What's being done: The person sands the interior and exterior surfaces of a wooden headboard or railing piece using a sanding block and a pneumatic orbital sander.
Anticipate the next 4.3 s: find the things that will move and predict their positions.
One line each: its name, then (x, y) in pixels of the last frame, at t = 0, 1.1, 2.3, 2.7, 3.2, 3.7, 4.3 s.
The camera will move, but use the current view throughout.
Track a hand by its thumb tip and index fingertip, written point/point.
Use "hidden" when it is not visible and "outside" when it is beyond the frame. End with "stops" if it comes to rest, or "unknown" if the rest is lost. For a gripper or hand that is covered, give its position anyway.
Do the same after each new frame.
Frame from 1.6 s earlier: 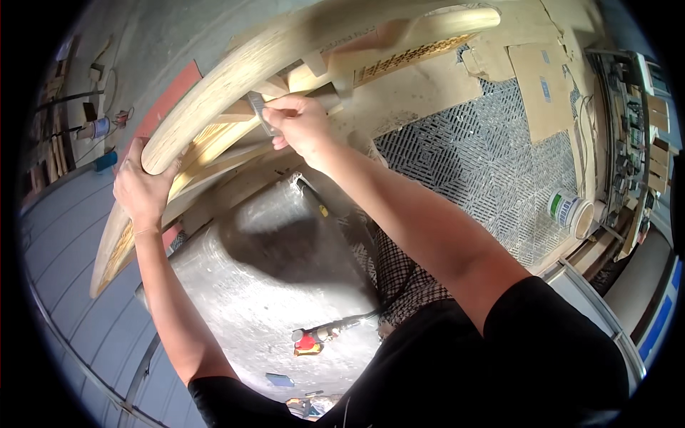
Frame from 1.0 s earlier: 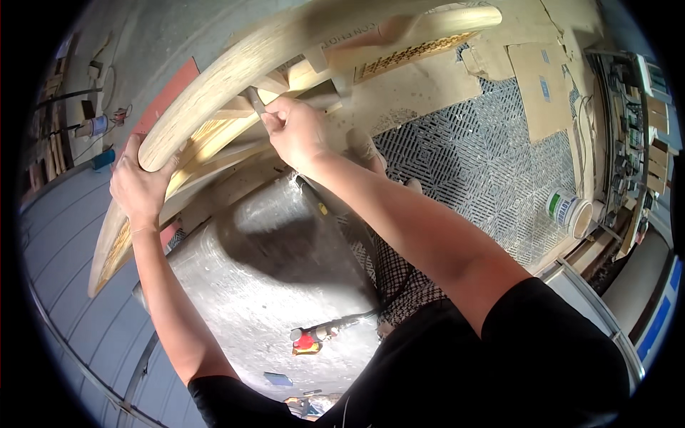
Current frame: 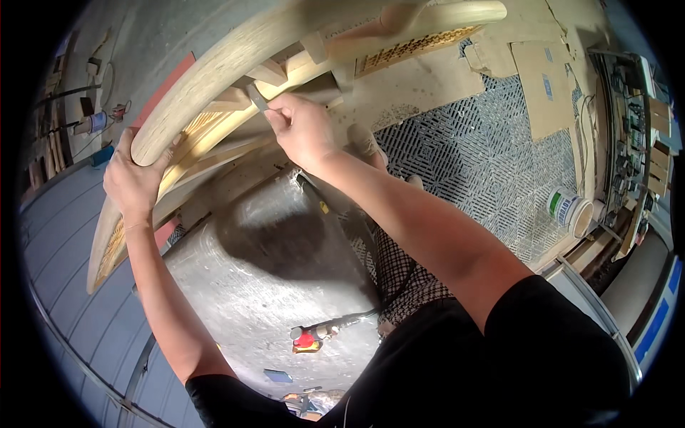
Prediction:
left hand: (172, 140)/(141, 137) (172, 135)/(141, 134) (173, 137)/(141, 136) (174, 144)/(142, 146) (174, 158)/(145, 152) stops

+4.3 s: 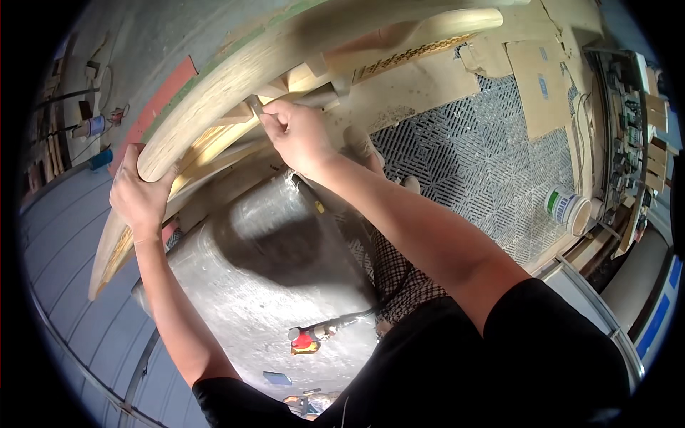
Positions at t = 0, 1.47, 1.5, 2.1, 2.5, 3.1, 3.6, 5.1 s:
curved wooden headboard: (246, 105) (236, 127) (232, 132) (222, 218) (199, 233) (208, 234) (201, 261) (209, 231)
small flat gray sanding strip: (256, 107) (304, 228) (307, 237) (319, 256) (320, 279) hidden hidden hidden
left hand: (170, 162)/(144, 153) (180, 178)/(156, 165) (184, 181)/(159, 169) (231, 219)/(203, 218) (235, 217)/(205, 209) (217, 236)/(190, 223) (192, 247)/(180, 229) (217, 236)/(190, 223)
right hand: (264, 120)/(266, 118) (315, 240)/(313, 232) (320, 259)/(317, 250) (338, 295)/(332, 282) (332, 305)/(334, 295) (352, 348)/(324, 342) (333, 329)/(325, 325) (344, 289)/(327, 283)

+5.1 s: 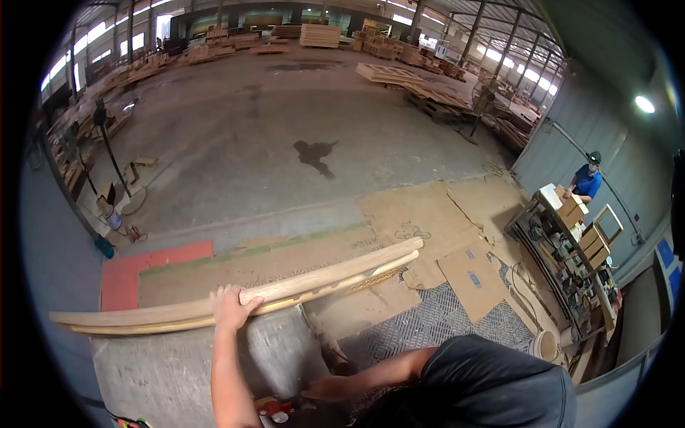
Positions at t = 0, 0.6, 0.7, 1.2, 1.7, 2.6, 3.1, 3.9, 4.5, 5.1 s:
curved wooden headboard: (255, 300) (254, 300) (259, 297) (265, 296) (277, 294) (291, 290) (298, 286) stops
red and yellow pneumatic detail sander: (274, 411) (284, 417) (284, 412) (300, 378) (385, 304) (360, 281) (368, 280) (380, 266) (377, 270) (374, 302)
black air hose: hidden hidden hidden hidden (415, 361) hidden hidden (403, 345) (395, 347) (388, 357)
left hand: (262, 301)/(242, 294) (261, 299)/(241, 290) (265, 295)/(244, 287) (264, 297)/(246, 288) (278, 303)/(254, 288) (269, 300)/(256, 288) (265, 299)/(255, 286) (260, 303)/(254, 290) (258, 304)/(252, 290) (264, 302)/(255, 288)
right hand: (321, 397)/(306, 392) (295, 422)/(278, 418) (297, 416)/(277, 411) (319, 395)/(300, 380) (375, 314)/(378, 314) (354, 300)/(355, 297) (358, 300)/(366, 293) (361, 299)/(367, 300) (359, 299)/(366, 301) (361, 332)/(356, 332)

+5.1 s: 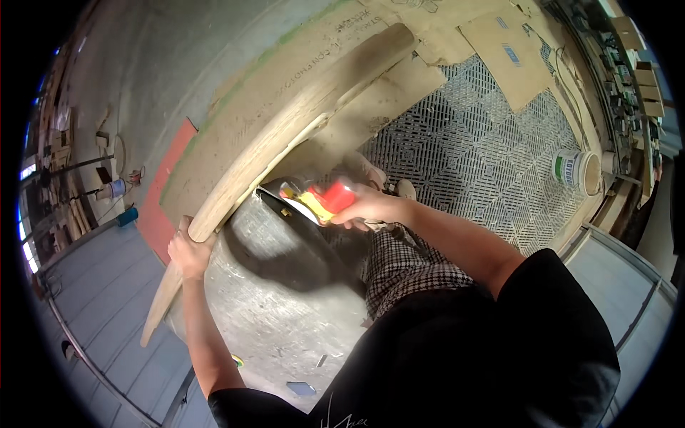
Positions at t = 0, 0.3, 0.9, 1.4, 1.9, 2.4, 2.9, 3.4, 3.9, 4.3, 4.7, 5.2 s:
curved wooden headboard: (248, 173) (245, 176) (244, 179) (243, 181) (243, 182) (236, 186) (234, 187) (236, 184) (229, 194) (225, 198) (201, 192) (190, 173)
red and yellow pneumatic detail sander: (327, 202) (296, 175) (292, 179) (296, 173) (307, 211) (273, 199) (274, 193) (273, 196) (271, 199) (270, 184) (250, 162) (237, 133)
black air hose: (388, 240) (384, 247) (377, 257) (378, 259) (385, 263) (358, 278) (357, 275) (361, 278) hidden hidden hidden hidden
left hand: (213, 230)/(194, 222) (211, 231)/(195, 223) (210, 233)/(196, 223) (211, 231)/(194, 223) (209, 231)/(192, 223) (211, 229)/(195, 223) (211, 230)/(195, 223) (210, 228)/(193, 221) (211, 224)/(193, 217) (210, 217)/(192, 208) (186, 193)/(171, 182) (170, 162)/(155, 151)
right hand: (337, 221)/(333, 218) (297, 195)/(302, 197) (297, 205)/(297, 205) (299, 196)/(305, 197) (316, 231)/(312, 229) (275, 222)/(277, 221) (278, 216)/(283, 216) (279, 221)/(283, 221) (286, 219)/(292, 207) (280, 207)/(289, 194) (263, 184)/(272, 176) (249, 151)/(255, 143)

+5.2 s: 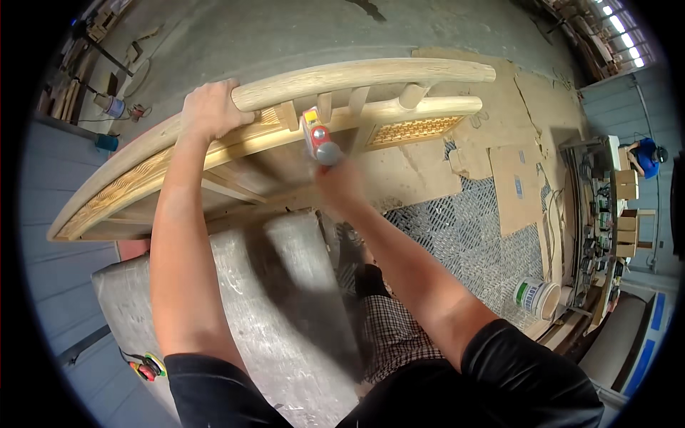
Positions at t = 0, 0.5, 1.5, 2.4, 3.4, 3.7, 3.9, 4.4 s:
curved wooden headboard: (259, 144) (265, 141) (266, 146) (268, 158) (263, 138) (266, 136) (268, 135) (240, 149)
red and yellow pneumatic detail sander: (320, 140) (319, 137) (359, 157) (345, 130) (336, 161) (310, 156) (317, 158) (357, 166)
black air hose: hidden hidden (398, 268) hidden hidden hidden hidden (374, 258)
left hand: (250, 114)/(236, 91) (251, 105)/(234, 85) (249, 111)/(230, 92) (244, 134)/(232, 104) (246, 108)/(230, 88) (249, 105)/(229, 85) (250, 103)/(230, 82) (264, 104)/(243, 76)
right hand: (322, 166)/(330, 163) (325, 164)/(327, 159) (361, 180)/(367, 180) (344, 158)/(352, 136) (337, 182)/(341, 176) (322, 179)/(326, 169) (323, 184)/(327, 173) (352, 185)/(357, 183)

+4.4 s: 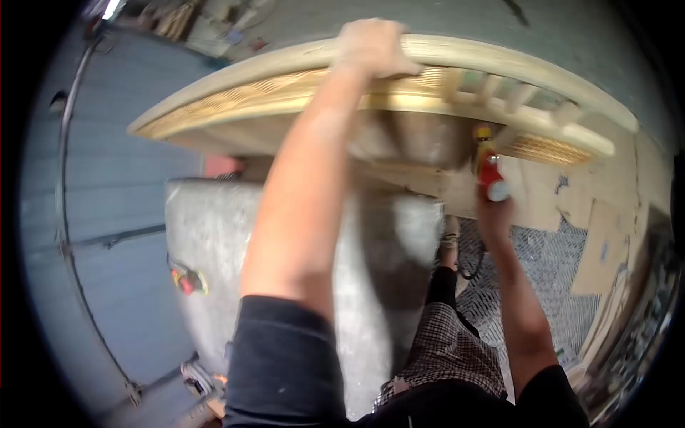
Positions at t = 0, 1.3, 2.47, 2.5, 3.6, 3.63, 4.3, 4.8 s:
curved wooden headboard: (380, 107) (385, 109) (401, 144) (403, 144) (373, 177) (374, 180) (368, 185) (368, 185)
red and yellow pneumatic detail sander: (489, 168) (489, 156) (566, 222) (573, 217) (597, 223) (597, 221) (666, 150) hidden
black air hose: (471, 267) (499, 280) hidden hidden (573, 306) (576, 306) (645, 264) (657, 150)
left hand: (420, 70)/(398, 34) (397, 71)/(378, 46) (372, 141)/(365, 115) (375, 147)/(367, 123) (499, 229)/(462, 177) (507, 232)/(471, 181) (653, 267)/(643, 252) (544, 306)/(528, 318)
right hand: (479, 186)/(483, 185) (489, 183)/(493, 178) (560, 243)/(562, 237) (567, 242)/(568, 238) (597, 240)/(596, 234) (599, 240)/(597, 234) (663, 161)/(660, 160) unknown

